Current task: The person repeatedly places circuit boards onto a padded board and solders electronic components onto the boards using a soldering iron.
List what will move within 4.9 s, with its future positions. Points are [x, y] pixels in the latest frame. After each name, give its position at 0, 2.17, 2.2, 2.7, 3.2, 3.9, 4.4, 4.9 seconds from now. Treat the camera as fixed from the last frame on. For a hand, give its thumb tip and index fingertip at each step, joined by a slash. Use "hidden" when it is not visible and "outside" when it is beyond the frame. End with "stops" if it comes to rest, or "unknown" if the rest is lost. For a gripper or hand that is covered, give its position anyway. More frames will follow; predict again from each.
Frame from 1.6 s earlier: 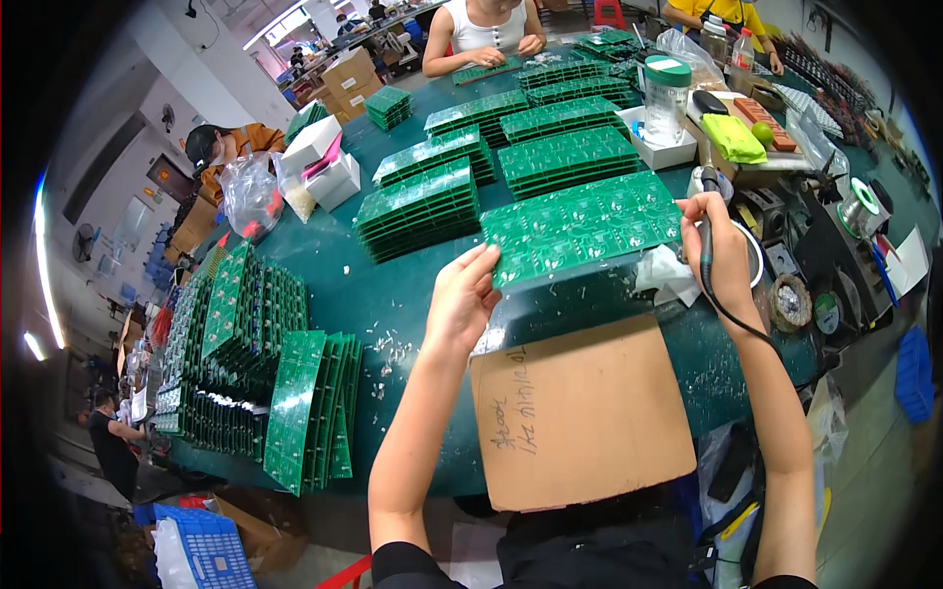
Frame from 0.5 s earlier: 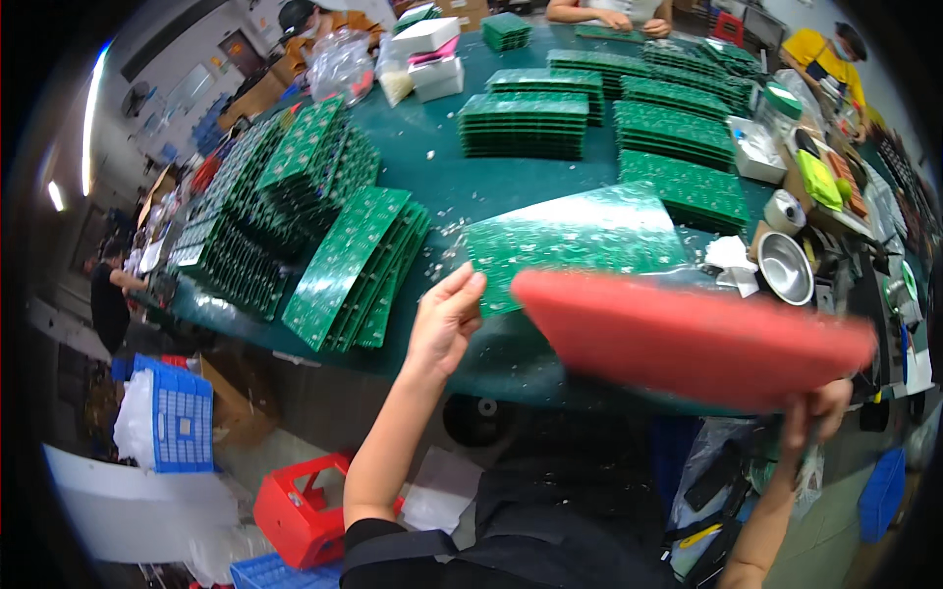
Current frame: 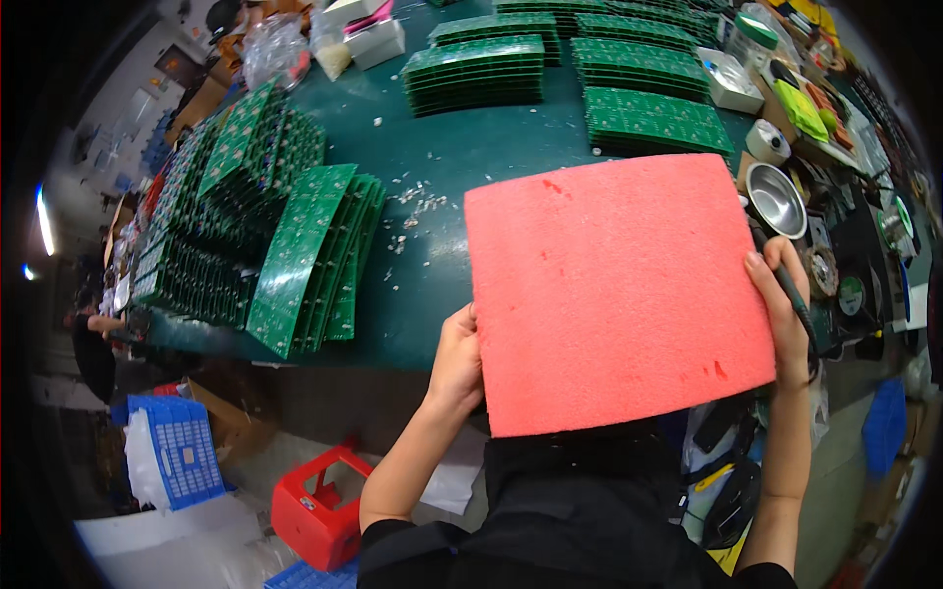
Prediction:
soldering iron: [781, 277] [758, 255] [747, 259] [609, 313] [602, 310] [652, 312] [652, 305] [683, 305]
left hand: [508, 318]/[515, 301] [483, 284]/[513, 263] [486, 282]/[511, 259] [532, 263]/[535, 255] [535, 267]/[538, 258] [565, 267]/[570, 257] [572, 267]/[579, 257] [610, 257]/[609, 248]
right hand: [752, 255]/[772, 270] [736, 309]/[731, 283] [738, 314]/[732, 281] [610, 329]/[608, 298] [603, 326]/[598, 296] [655, 326]/[651, 300] [658, 321]/[652, 298] [689, 320]/[685, 299]

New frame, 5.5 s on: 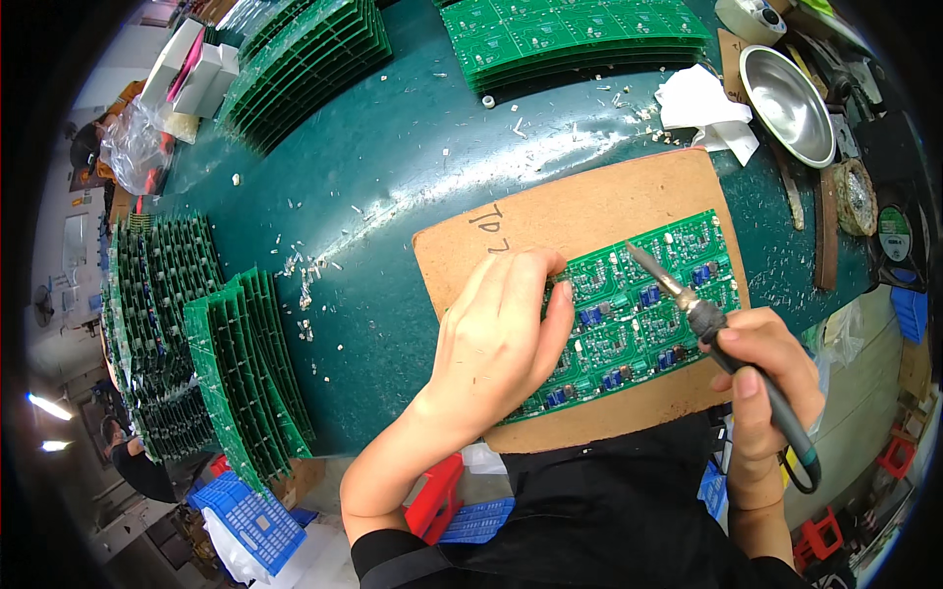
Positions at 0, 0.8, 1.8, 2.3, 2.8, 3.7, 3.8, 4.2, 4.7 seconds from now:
soldering iron: [722, 342] [722, 330] [775, 311] [835, 315] [768, 321] [593, 456] [583, 452] [572, 449] [636, 437]
short piece of solder wire: hidden hidden hidden [558, 279] [394, 390] [488, 372] [486, 371] [489, 373] hidden
left hand: [557, 284]/[555, 269] [607, 263]/[612, 251] [664, 246]/[669, 232] [558, 287]/[555, 272] [383, 401]/[374, 403] [474, 377]/[465, 376] [470, 376]/[465, 373] [476, 376]/[473, 377] [519, 366]/[519, 365]
right hand: [734, 369]/[724, 334] [733, 350]/[722, 322] [790, 332]/[776, 302] [844, 354]/[847, 318] [775, 333]/[776, 307] [599, 468]/[595, 446] [586, 464]/[582, 443] [578, 461]/[571, 442] [642, 454]/[645, 430]

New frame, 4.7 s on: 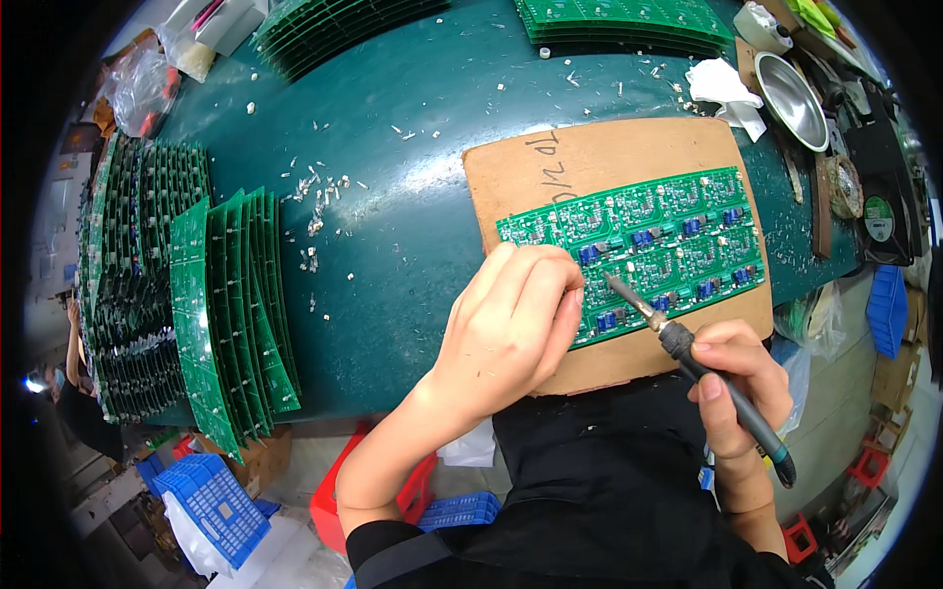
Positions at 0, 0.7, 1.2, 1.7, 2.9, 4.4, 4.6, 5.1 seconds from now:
green circuit board panel: [639, 256] [639, 256] [639, 256] [639, 256] [639, 256] [195, 309] [196, 299] [202, 330]
cardboard and red foam padded board: [622, 253] [622, 253] [622, 253] [622, 253] [622, 253] [619, 222] [626, 226] [648, 265]
soldering iron: [693, 358] [690, 357] [729, 340] [775, 327] [793, 306] [792, 276] [801, 280] [832, 297]
left hand: [564, 292]/[572, 284] [570, 291]/[577, 282] [617, 273]/[626, 266] [630, 263]/[639, 247] [705, 246]/[716, 234] [202, 394]/[212, 421] [211, 391]/[197, 385] outside/[490, 15]
right hand: [699, 376]/[702, 348] [696, 377]/[698, 346] [735, 357]/[739, 328] [787, 347]/[783, 319] [800, 325]/[797, 301] [785, 267]/[775, 253] [778, 295]/[779, 279] [786, 352]/[808, 328]

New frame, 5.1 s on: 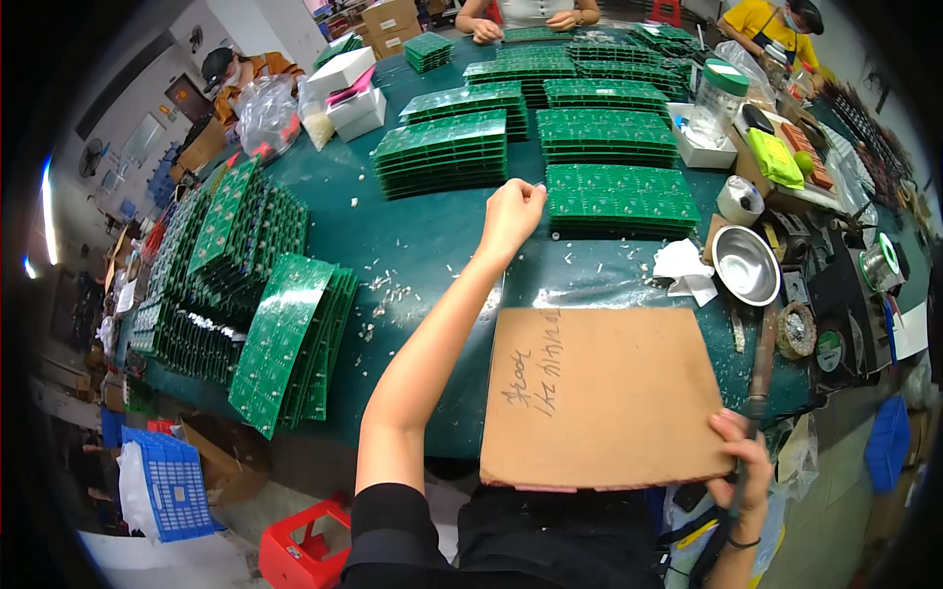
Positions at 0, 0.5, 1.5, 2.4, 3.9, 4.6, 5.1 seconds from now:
green circuit board panel: [620, 193] [623, 189] hidden hidden [585, 406] stops
cardboard and red foam padded board: [601, 398] [647, 404] [583, 343] [579, 319] [574, 394] stops
soldering iron: [751, 420] [750, 387] [741, 312] hidden [545, 418] [558, 416] [577, 416]
short piece of solder wire: hidden hidden hidden hidden [489, 357] [496, 365] [517, 364]
left hand: [544, 186]/[531, 196] [560, 184]/[552, 196] [478, 368]/[484, 348] [463, 375]/[475, 334] [476, 363]/[470, 356] [481, 371]/[481, 365] [515, 368]/[516, 362]
right hand: [705, 468]/[725, 447] [767, 396]/[770, 373] [713, 293]/[709, 276] [722, 281]/[706, 262] [551, 440]/[548, 407] [560, 440]/[563, 410] [583, 436]/[587, 410]

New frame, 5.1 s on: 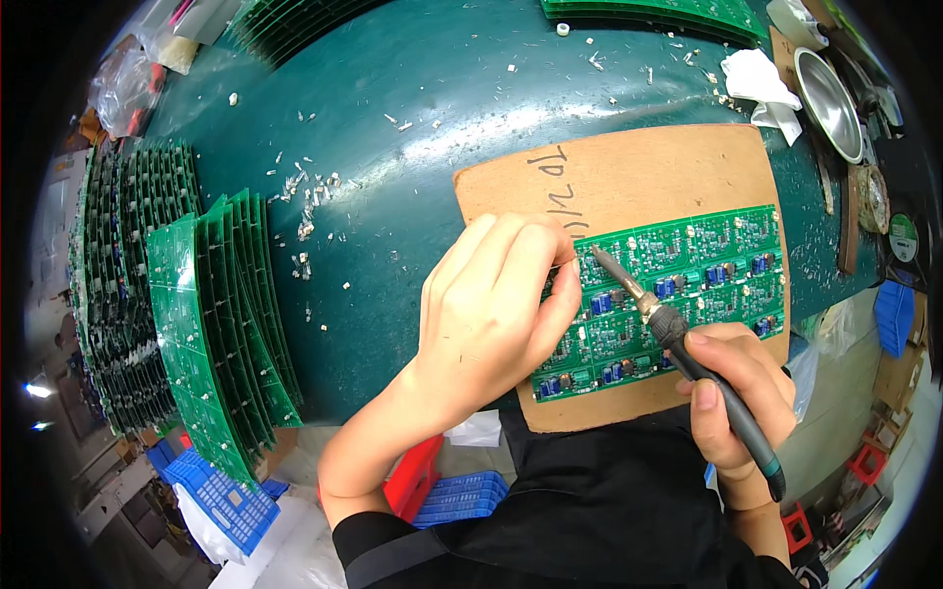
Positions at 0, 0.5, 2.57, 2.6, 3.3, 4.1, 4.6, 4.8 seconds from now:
soldering iron: [681, 346] [756, 338] [810, 306] [810, 307] [870, 299] [628, 431] [688, 423] [685, 417]
short piece of solder wire: [559, 261] [599, 253] hidden hidden hidden [533, 340] hidden hidden
left hand: [552, 264]/[557, 258] [568, 262]/[576, 252] [724, 226]/[736, 214] [723, 225]/[735, 213] [662, 242]/[678, 229] [512, 340]/[514, 340] [568, 338]/[576, 336] [571, 332]/[579, 329]
right hand: [692, 379]/[697, 338] [767, 376]/[766, 333] [822, 337]/[816, 303] [821, 336]/[814, 302] [869, 309]/[875, 281] [635, 447]/[635, 432] [697, 447]/[702, 421] [691, 439]/[697, 416]

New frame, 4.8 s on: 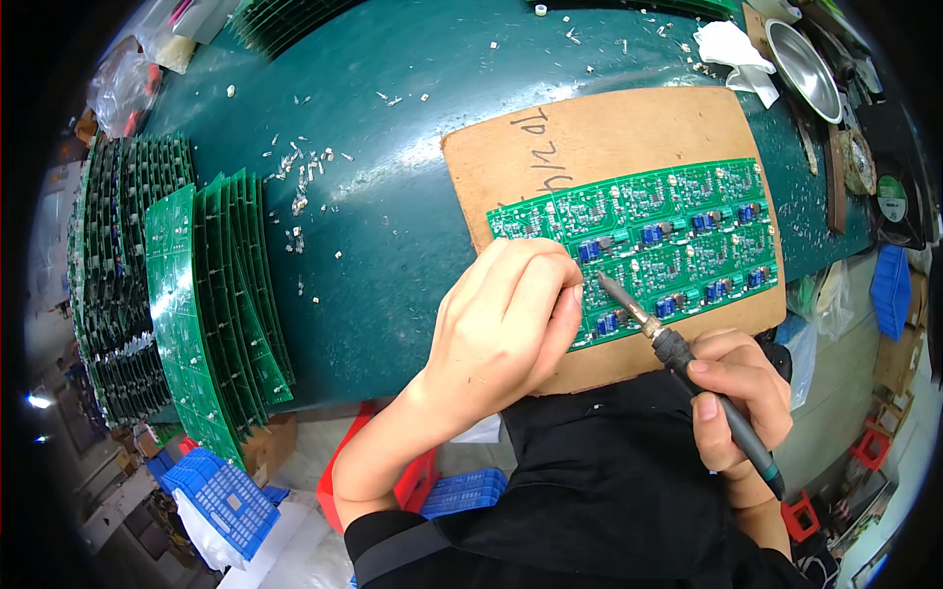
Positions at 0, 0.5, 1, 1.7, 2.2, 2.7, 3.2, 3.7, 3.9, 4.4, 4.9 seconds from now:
green circuit board panel: [642, 252] [642, 252] [642, 252] [642, 252] [642, 252] [653, 243] [647, 265] [159, 332] [166, 315] [171, 339] [171, 339]
cardboard and red foam padded board: [620, 237] [620, 237] [620, 237] [620, 237] [620, 237] [620, 237] [620, 237] [626, 217] [629, 217] [645, 242] [766, 296]
soldering iron: [687, 365] [743, 358] [744, 351] [777, 329] [812, 320] [869, 248] [840, 290] [803, 254] [798, 259] [824, 277] hidden
left hand: [562, 287]/[569, 279] [599, 277]/[608, 267] [625, 276]/[639, 264] [676, 257]/[692, 246] [722, 242]/[735, 230] [719, 256]/[739, 240] [605, 256]/[585, 226] [173, 387]/[174, 409] [199, 366]/[191, 378] [492, 5]/[482, 15] outside
right hand: [695, 391]/[698, 361] [756, 385]/[759, 356] [747, 381]/[748, 351] [784, 357]/[783, 331] [823, 344]/[818, 322] [872, 275]/[873, 253] [836, 290]/[823, 268] [784, 259]/[782, 241] [763, 329]/[774, 264] [781, 320]/[803, 288] [886, 290]/[884, 238]

